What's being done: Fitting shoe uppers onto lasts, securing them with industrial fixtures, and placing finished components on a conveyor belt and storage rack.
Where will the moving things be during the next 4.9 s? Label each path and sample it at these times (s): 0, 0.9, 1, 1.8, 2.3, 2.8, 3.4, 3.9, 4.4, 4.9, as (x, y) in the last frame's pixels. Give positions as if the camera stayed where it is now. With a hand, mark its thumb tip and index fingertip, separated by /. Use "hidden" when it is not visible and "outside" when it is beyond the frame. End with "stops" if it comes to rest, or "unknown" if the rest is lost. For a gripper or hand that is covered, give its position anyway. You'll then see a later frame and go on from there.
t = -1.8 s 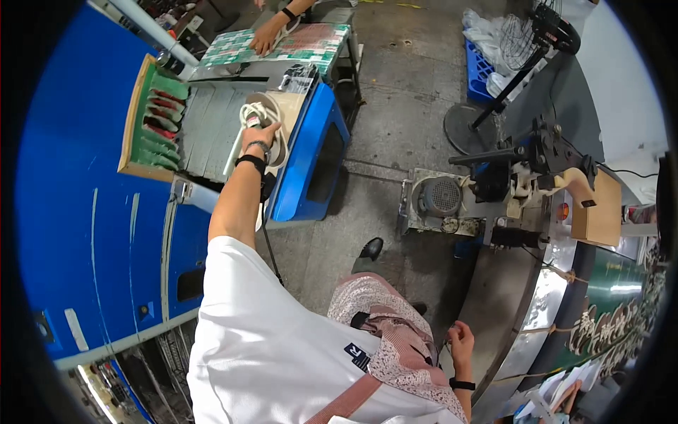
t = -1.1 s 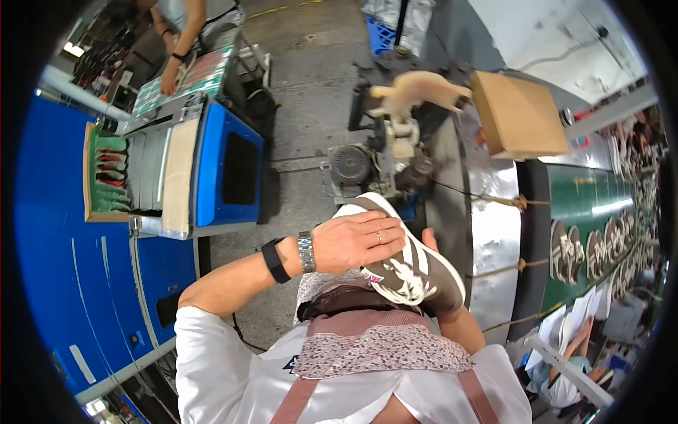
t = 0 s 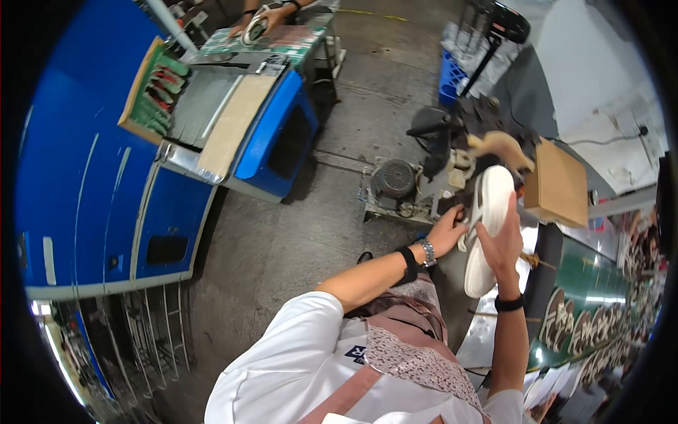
brown sneaker with white stripes and sole: (487, 228) (499, 234) (494, 246) (452, 272) (512, 295) stops
green plastic shoe last: hidden hidden hidden (542, 288) (491, 349) (500, 345) stops
brown sneaker with white stripes and sole: hidden (237, 95) (237, 95) (237, 95) (237, 95) (237, 95) (253, 110) (498, 258) (489, 271) (490, 215)
green plastic shoe last: hidden (236, 96) (236, 96) (236, 96) (236, 96) (236, 96) (244, 118) (441, 267) (492, 235) hidden
left hand: (464, 227)/(465, 206) (482, 222)/(487, 236) (480, 230)/(485, 240) (438, 278)/(435, 262) (488, 297)/(499, 291) (275, 105)/(248, 112) (260, 124)/(250, 128) (436, 286)/(459, 238) (460, 257)/(484, 225) (478, 226)/(479, 196)
right hand: (482, 226)/(518, 192) (488, 237)/(524, 218) (495, 243)/(522, 226) (541, 281)/(518, 263) (485, 350)/(493, 354) (475, 329)/(488, 329) (451, 326)/(467, 319) (471, 263)/(441, 261) (505, 259)/(515, 235) (482, 199)/(515, 168)

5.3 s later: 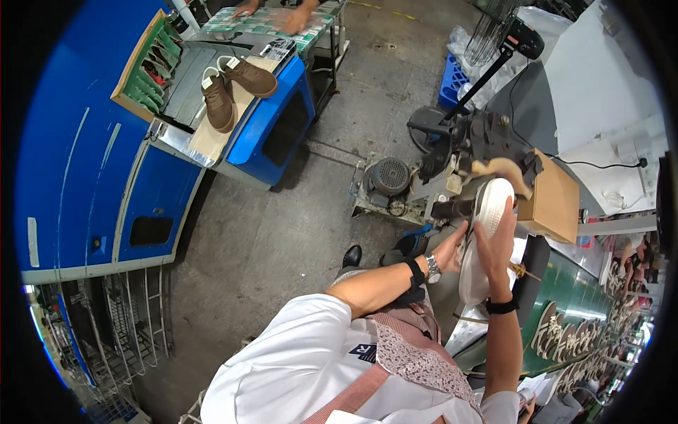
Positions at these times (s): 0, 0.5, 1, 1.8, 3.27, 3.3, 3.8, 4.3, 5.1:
green plastic shoe last: (483, 350) (483, 350) (483, 350) (483, 350) (463, 367) (464, 363) outside outside hidden
brown sneaker with white stripes and sole: (484, 238) (472, 232) (435, 242) (439, 305) (533, 330) (533, 330) (533, 330) (533, 330) hidden
green plastic shoe last: hidden hidden hidden (543, 334) (444, 359) (446, 358) (420, 421) outside hidden
left hand: (466, 221)/(476, 232) (454, 213)/(474, 223) (426, 223)/(441, 236) (439, 313)/(455, 288) (457, 347)/(455, 341) (457, 345)/(455, 338) (440, 405)/(446, 413) outside (282, 221)/(281, 214)
right hand: (480, 224)/(513, 196) (467, 223)/(510, 205) (489, 248)/(498, 241) (510, 335)/(537, 339) (439, 348)/(421, 345) (443, 346)/(422, 344) (418, 412)/(401, 407) outside (417, 304)/(426, 297)

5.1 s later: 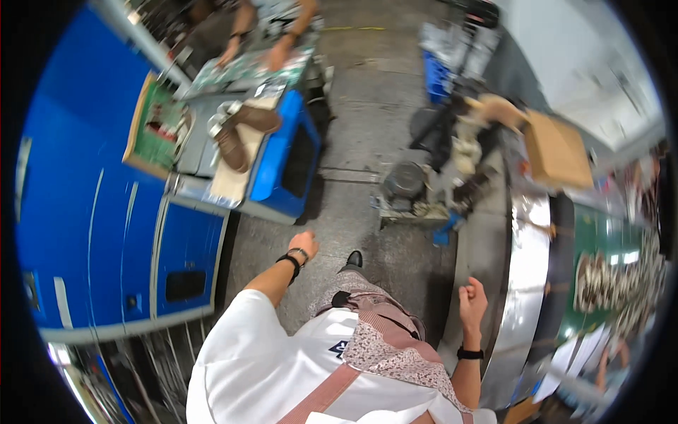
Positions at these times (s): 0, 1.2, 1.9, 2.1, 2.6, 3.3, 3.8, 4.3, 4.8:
pair of brown shoes with gum soles: (242, 132) (237, 135) (329, 172) (441, 215) (583, 268) (582, 240) (586, 241) (586, 241) hidden
left hand: (317, 242)/(314, 236) (342, 316)/(348, 319) (259, 303)/(262, 307) (274, 273)/(273, 277) (332, 289)/(330, 290) (408, 320)/(400, 319) (409, 319)/(402, 318) (387, 305)/(381, 303) (349, 338)/(347, 337)
right hand: (463, 285)/(470, 277) (217, 136)/(231, 131) (350, 169)/(357, 170) (463, 232)/(467, 219) (597, 264)/(598, 267) (592, 226)/(591, 222) (527, 241)/(526, 237) (477, 278)/(476, 276) (451, 283)/(455, 280)

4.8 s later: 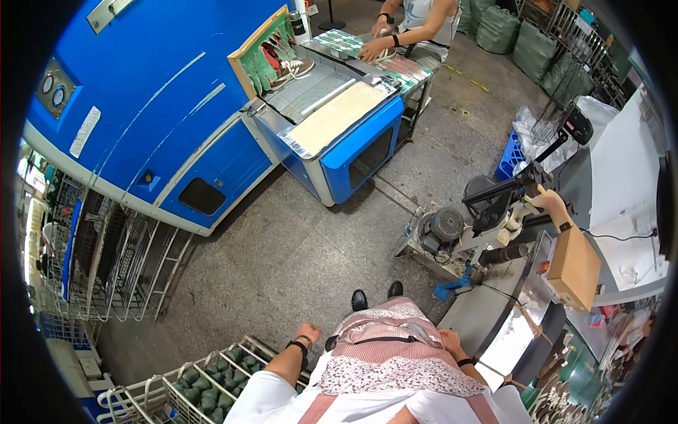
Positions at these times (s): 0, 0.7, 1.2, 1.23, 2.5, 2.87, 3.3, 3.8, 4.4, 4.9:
brown shoe with gum sole: hidden hidden hidden hidden (284, 52) (283, 78) (277, 67) (326, 45) (373, 184) (420, 319)
brown shoe with gum sole: hidden hidden hidden hidden (270, 74) (273, 83) (268, 86) (305, 54) (368, 163) (433, 291)
left hand: (319, 330)/(316, 329) (329, 298)/(322, 299) (325, 266)/(318, 270) (324, 263)/(317, 266) (268, 75)/(262, 71) (268, 85)/(261, 84) (271, 87)/(265, 83) (289, 63)/(279, 56) (329, 166)/(327, 156) (401, 290)/(408, 279)
right hand: (433, 332)/(436, 332) (426, 269)/(425, 270) (412, 242)/(411, 241) (410, 238)/(409, 237) (305, 60)/(303, 61) (298, 71)/(302, 64) (288, 68)/(287, 59) (359, 26)/(354, 31) (420, 177)/(415, 196) (460, 334)/(446, 342)

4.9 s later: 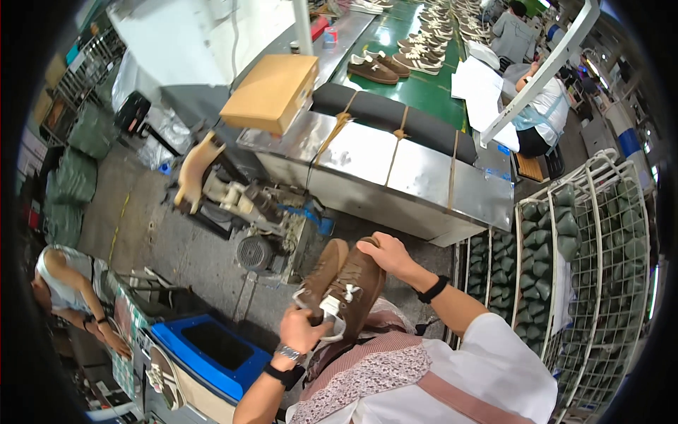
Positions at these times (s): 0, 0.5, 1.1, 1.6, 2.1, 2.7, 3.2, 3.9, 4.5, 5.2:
brown shoe with gum sole: (353, 291) (407, 175) (379, 84) (372, 73) stops
brown shoe with gum sole: (321, 276) (394, 154) (383, 71) (374, 63) stops
brown sneaker with white stripes and sole: (164, 378) (164, 378) (164, 378) (164, 378) (164, 378) (168, 372) (265, 297) (277, 184) (287, 181) (296, 179)
green plastic shoe last: (168, 393) (168, 393) (168, 393) (168, 393) (168, 393) (178, 404) hidden hidden hidden hidden
left hand: (329, 322)/(315, 316) (377, 174)/(376, 167) (370, 72)/(372, 63) (361, 213)/(354, 210) (266, 349)/(254, 358) (182, 380)/(166, 382) (260, 319)/(241, 300) (301, 212)/(256, 191) (292, 203)/(305, 199) (271, 194)/(292, 176)
right hand: (358, 244)/(371, 249) (456, 213)/(453, 214) (434, 237)/(433, 240) (425, 222)/(425, 221) (349, 230)/(345, 228) (341, 288)/(341, 282) (283, 257)/(280, 278) (272, 185)/(253, 145) (281, 186)/(248, 155) (285, 193)/(263, 146)

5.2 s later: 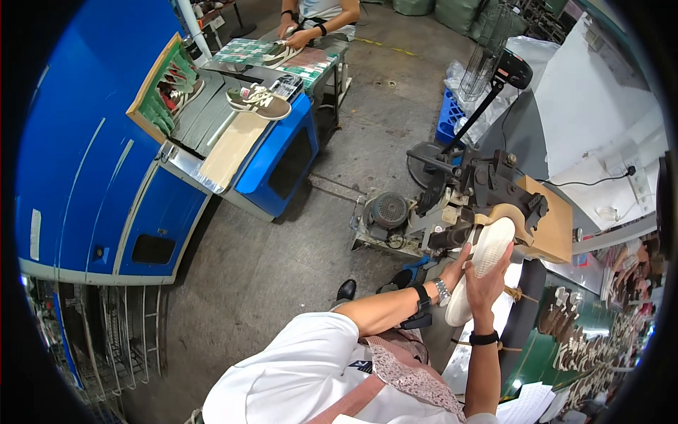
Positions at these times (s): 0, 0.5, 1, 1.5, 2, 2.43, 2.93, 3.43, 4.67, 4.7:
brown sneaker with white stripes and sole: (480, 270) (444, 295) (407, 301) (505, 303) (500, 310) stops
green plastic shoe last: hidden (462, 242) (497, 280) (508, 362) (458, 379) (468, 378) (468, 378) (468, 378) hidden hidden
brown sneaker with white stripes and sole: (260, 102) (260, 102) (260, 102) (260, 102) (260, 102) (270, 106) (277, 115) (431, 289) (475, 264) (471, 261)
left hand: (465, 243)/(474, 258) (414, 288)/(415, 277) (379, 296)/(373, 279) (484, 296)/(489, 286) (384, 252)/(389, 242) (244, 110)/(253, 95) (256, 120)/(253, 107) (394, 273)/(430, 263) (452, 248)/(459, 260) (454, 243)/(464, 256)
right hand: (471, 264)/(513, 242) (480, 271)/(458, 258) (501, 297)/(490, 273) (484, 363)/(506, 363) (453, 378)/(461, 384) (423, 371)/(444, 373) (388, 339)/(403, 347) (447, 277)/(424, 256) (468, 249)/(510, 228) (466, 249)/(508, 228)

